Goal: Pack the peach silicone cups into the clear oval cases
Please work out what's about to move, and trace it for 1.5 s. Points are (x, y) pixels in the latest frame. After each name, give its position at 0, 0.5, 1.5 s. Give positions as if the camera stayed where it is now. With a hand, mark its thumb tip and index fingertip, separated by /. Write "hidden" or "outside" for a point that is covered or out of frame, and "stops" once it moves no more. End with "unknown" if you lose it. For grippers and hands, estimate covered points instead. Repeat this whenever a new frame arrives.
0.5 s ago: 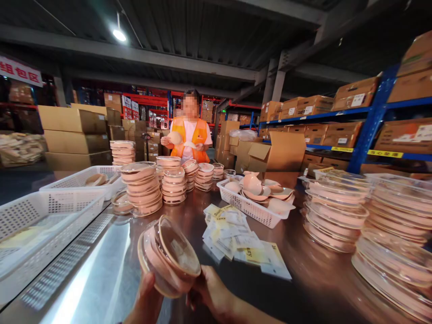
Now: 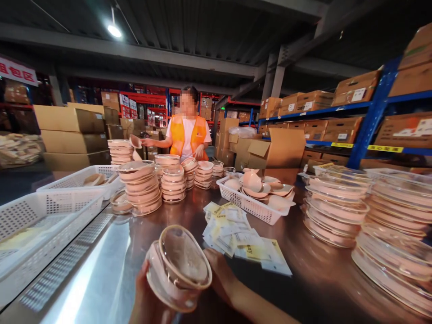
joined pair of peach silicone cups: (177, 272) (178, 268) (183, 262)
left hand: (148, 257)/(181, 249) (157, 259)/(184, 257) (162, 255)/(180, 247)
right hand: (197, 259)/(202, 271) (192, 320)/(180, 321) (198, 279)/(194, 284)

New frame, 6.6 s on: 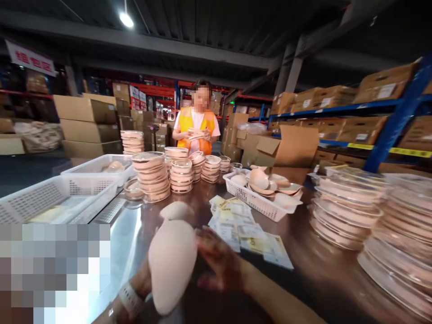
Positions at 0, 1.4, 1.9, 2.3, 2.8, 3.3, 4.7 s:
joined pair of peach silicone cups: (173, 255) hidden outside outside (205, 308) (192, 322) (206, 289)
right hand: (197, 289)/(189, 247) (194, 275)/(195, 274) (168, 309)/(182, 258) (196, 264)/(195, 251) (212, 243)/(212, 237) (202, 259)/(208, 237) (196, 278)/(192, 292)

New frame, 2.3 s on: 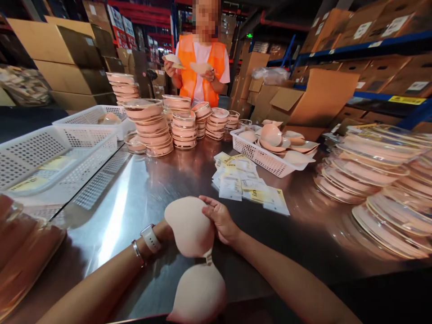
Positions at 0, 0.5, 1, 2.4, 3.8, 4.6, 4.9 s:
joined pair of peach silicone cups: (197, 257) (208, 239) (197, 247) (210, 227) (201, 231) stops
right hand: (201, 209)/(200, 198) (217, 193)/(216, 188) (206, 205)/(212, 188) (200, 219)/(197, 228) (199, 223)/(207, 231) stops

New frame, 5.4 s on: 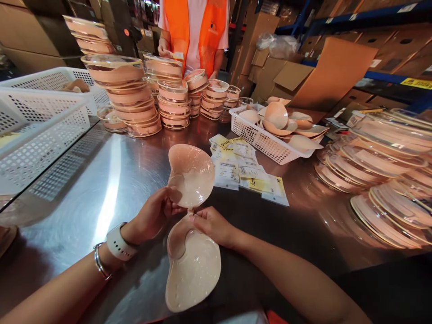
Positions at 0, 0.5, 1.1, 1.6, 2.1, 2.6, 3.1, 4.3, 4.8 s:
joined pair of peach silicone cups: (192, 225) (191, 225) (197, 229) (198, 229) (197, 226) (196, 225) (197, 227) (196, 201) (189, 204)
left hand: (182, 190)/(174, 199) (182, 194)/(176, 198) (194, 202)/(196, 202) (192, 201)/(193, 202) (191, 200)/(190, 201) (191, 200)/(186, 203) (191, 201)/(187, 205) (195, 208)/(195, 200) (193, 205)/(188, 200)
right hand: (185, 219)/(195, 228) (185, 219)/(191, 225) (194, 210)/(180, 227) (191, 209)/(179, 224) (193, 213)/(184, 227) stops

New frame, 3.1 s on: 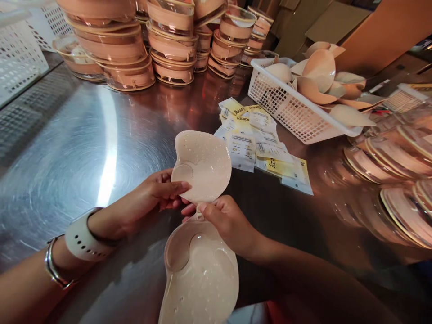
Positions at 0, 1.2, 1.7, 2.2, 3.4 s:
joined pair of peach silicone cups: (200, 221) (202, 187) (190, 190) (182, 216) hidden
left hand: (194, 185)/(188, 190) (199, 199)/(199, 185) (196, 191)/(190, 184) unknown

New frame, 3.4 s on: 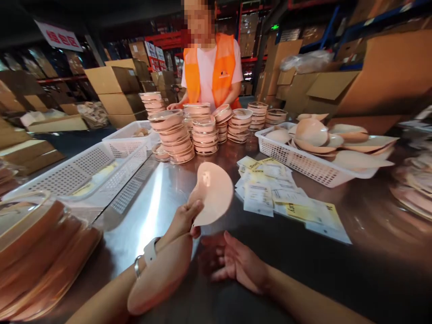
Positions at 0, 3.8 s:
right hand: (224, 231)/(202, 245) (225, 237)/(231, 248)

